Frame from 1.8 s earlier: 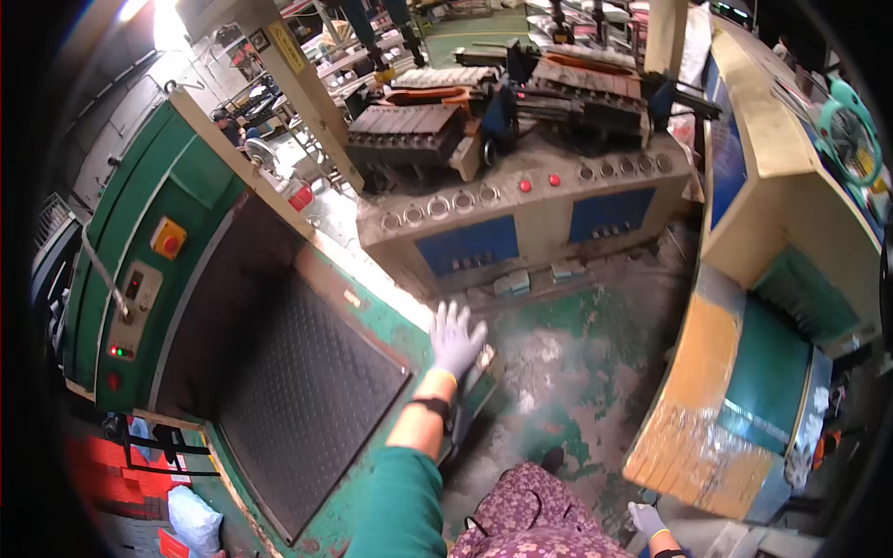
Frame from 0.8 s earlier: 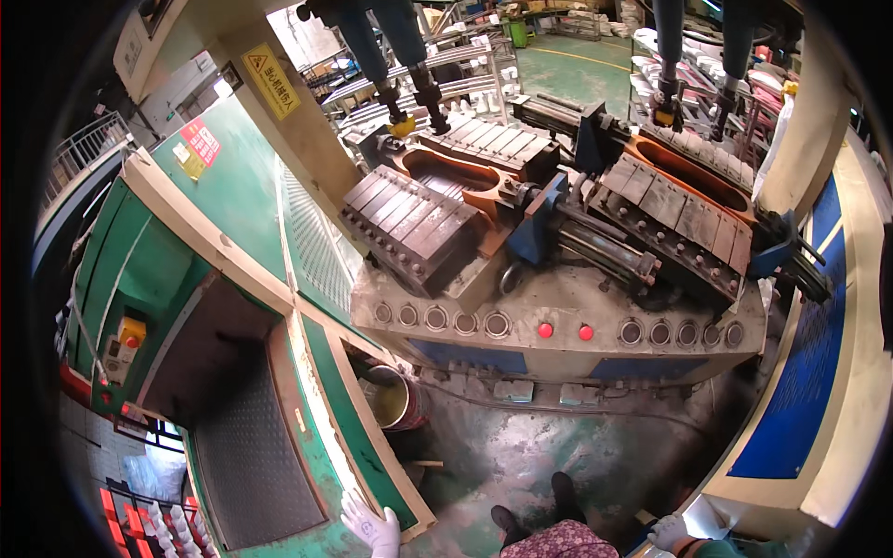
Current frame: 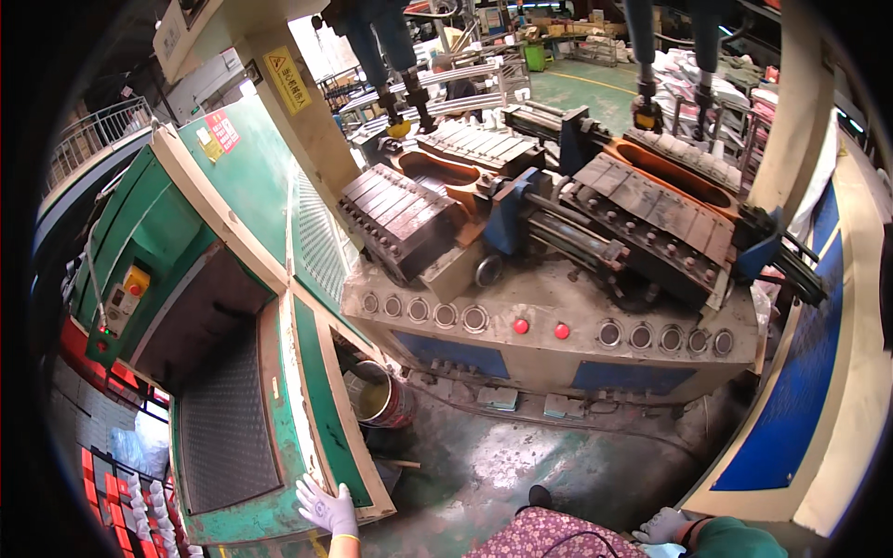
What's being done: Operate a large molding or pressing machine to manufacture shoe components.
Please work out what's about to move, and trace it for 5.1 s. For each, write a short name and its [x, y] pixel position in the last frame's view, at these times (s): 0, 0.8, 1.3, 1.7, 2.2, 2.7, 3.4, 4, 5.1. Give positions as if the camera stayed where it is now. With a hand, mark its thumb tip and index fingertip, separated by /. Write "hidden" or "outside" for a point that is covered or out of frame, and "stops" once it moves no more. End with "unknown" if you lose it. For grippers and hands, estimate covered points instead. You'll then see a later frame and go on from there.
right hand: [647, 537]/[639, 535] [643, 529]/[647, 527] [646, 529]/[646, 524] [642, 529]/[644, 527] [642, 525]/[640, 523] [642, 526]/[641, 525] [642, 527]/[642, 525] [643, 527]/[642, 525] [629, 523]/[631, 522]

